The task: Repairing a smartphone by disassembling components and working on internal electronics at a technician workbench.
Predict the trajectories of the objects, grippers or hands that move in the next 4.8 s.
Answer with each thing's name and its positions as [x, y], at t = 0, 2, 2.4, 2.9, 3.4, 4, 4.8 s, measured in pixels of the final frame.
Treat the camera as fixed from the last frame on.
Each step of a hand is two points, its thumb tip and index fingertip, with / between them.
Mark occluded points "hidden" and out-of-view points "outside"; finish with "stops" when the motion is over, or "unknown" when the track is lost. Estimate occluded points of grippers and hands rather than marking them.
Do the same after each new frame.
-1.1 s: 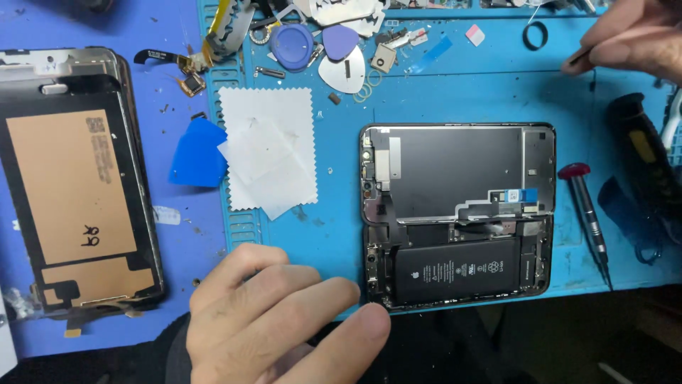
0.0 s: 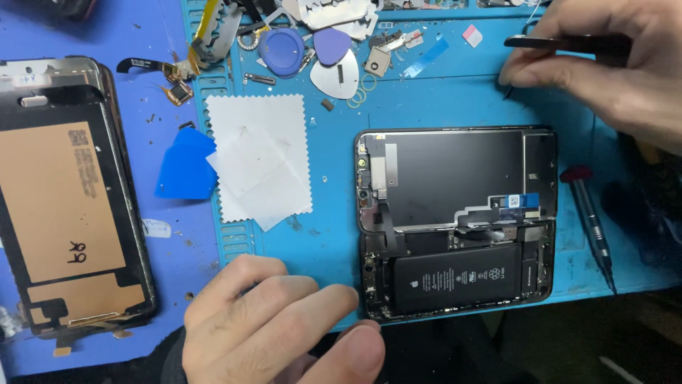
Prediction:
black tweezers: [570, 44] outside [641, 227] [630, 230] [576, 323] [525, 338] [595, 278]
phone display assembly with flex cables: [456, 178] [456, 178] [459, 185] [459, 189] [468, 197] [469, 198] [450, 192]
small metal connector bracket: [508, 92] [516, 121] stops
left hand: [381, 321]/[387, 326] [344, 272]/[361, 264] [366, 271]/[395, 209] [364, 279]/[393, 204] [383, 291]/[401, 219] [365, 260]/[391, 226] [327, 236]/[365, 228]
right hand: [524, 72]/[525, 68] [668, 236]/[675, 193] [591, 221]/[607, 176] [569, 236]/[587, 176] [521, 286]/[539, 274] [471, 300]/[505, 321] [533, 262]/[552, 276]

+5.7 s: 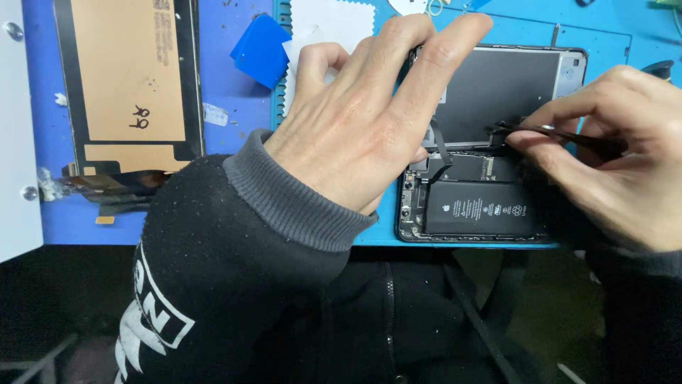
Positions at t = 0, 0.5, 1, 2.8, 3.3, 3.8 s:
black tweezers: [578, 139] [584, 130] [582, 171] hidden hidden [607, 170]
phone display assembly with flex cables: [499, 98] [503, 88] [504, 82] [508, 86] [503, 88] [510, 86]
left hand: [392, 128]/[478, 22] [406, 131]/[470, 12] [410, 140]/[480, 3] [420, 147]/[478, 12] [416, 150]/[462, 17] [421, 148]/[470, 12]
right hand: [525, 140]/[533, 123] [529, 129]/[557, 108] [602, 178]/[593, 163] unknown

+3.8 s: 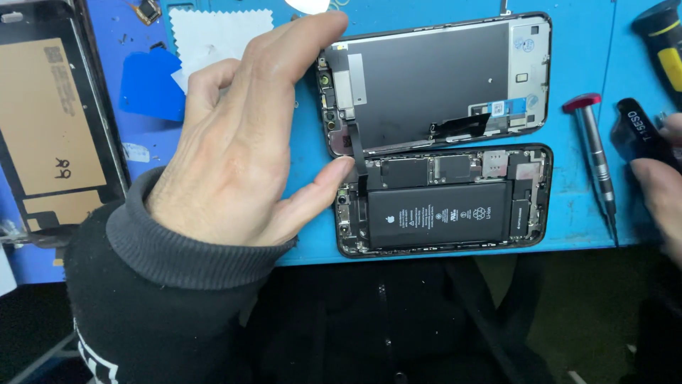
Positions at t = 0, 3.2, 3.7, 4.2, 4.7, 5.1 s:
black tweezers: [647, 135] [570, 164] stops
red-capped precision screwdriver: [598, 163] hidden [574, 209] [558, 212] [544, 228] [543, 221]
phone display assembly with flex cables: [435, 85] [427, 105] stops
left hand: [340, 169]/[325, 24] [362, 265]/[403, 210] [411, 275]/[410, 235] [418, 278]/[412, 234] [414, 271]/[410, 235] [405, 261]/[403, 234]

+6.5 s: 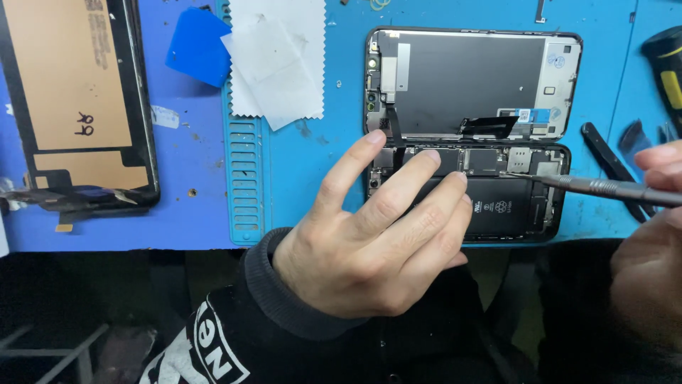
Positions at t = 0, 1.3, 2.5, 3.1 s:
red-capped precision screwdriver: [613, 190] [615, 189] [627, 193] [630, 185]
left hand: [452, 242]/[457, 207] [454, 248]/[455, 208] [458, 258]/[463, 209] [456, 250]/[458, 212]
right hand: [615, 207]/[635, 168] [681, 203]/[656, 168] [650, 213]/[639, 189] outside/[671, 166]

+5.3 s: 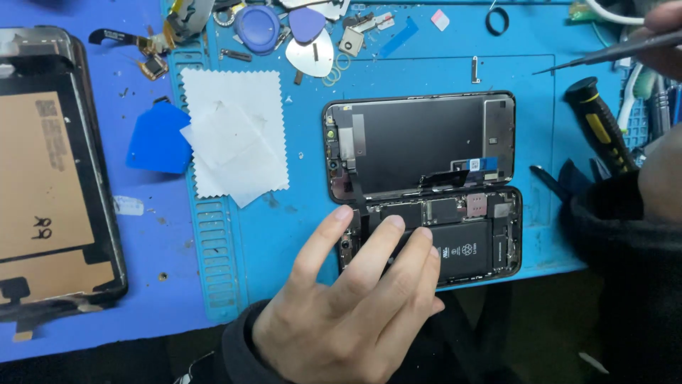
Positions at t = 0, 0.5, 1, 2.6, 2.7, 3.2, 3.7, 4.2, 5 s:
red-capped precision screwdriver: hidden hidden [602, 51] hidden [578, 189] [559, 181] [557, 186] [564, 192] [574, 198]
left hand: [438, 299]/[430, 261] [438, 297]/[423, 268] [441, 295]/[425, 262] [437, 278]/[424, 244] [438, 274]/[426, 239] [435, 269]/[422, 239] [433, 270]/[420, 241] [424, 267]/[420, 243] [437, 285]/[426, 242]

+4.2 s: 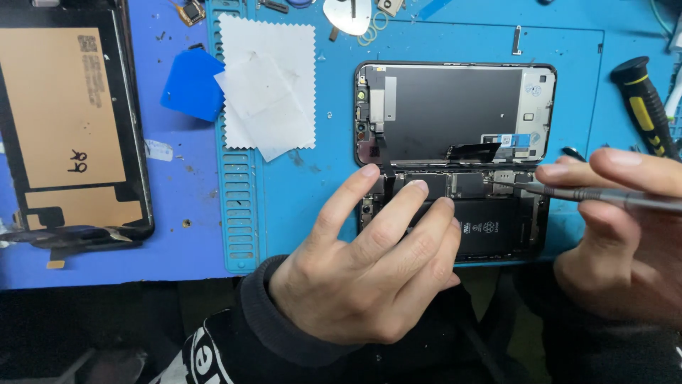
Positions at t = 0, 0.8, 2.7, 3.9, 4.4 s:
red-capped precision screwdriver: [607, 197] [623, 202] [612, 180] [607, 184] [607, 192]
left hand: [446, 257]/[444, 232] [457, 278]/[452, 232] [452, 276]/[449, 233] [453, 265]/[449, 231] [449, 266]/[448, 232]
right hand: [577, 214]/[607, 165] [595, 187]/[670, 153] [616, 195]/[625, 187] [661, 219]/[627, 177] [643, 188]/[620, 158]

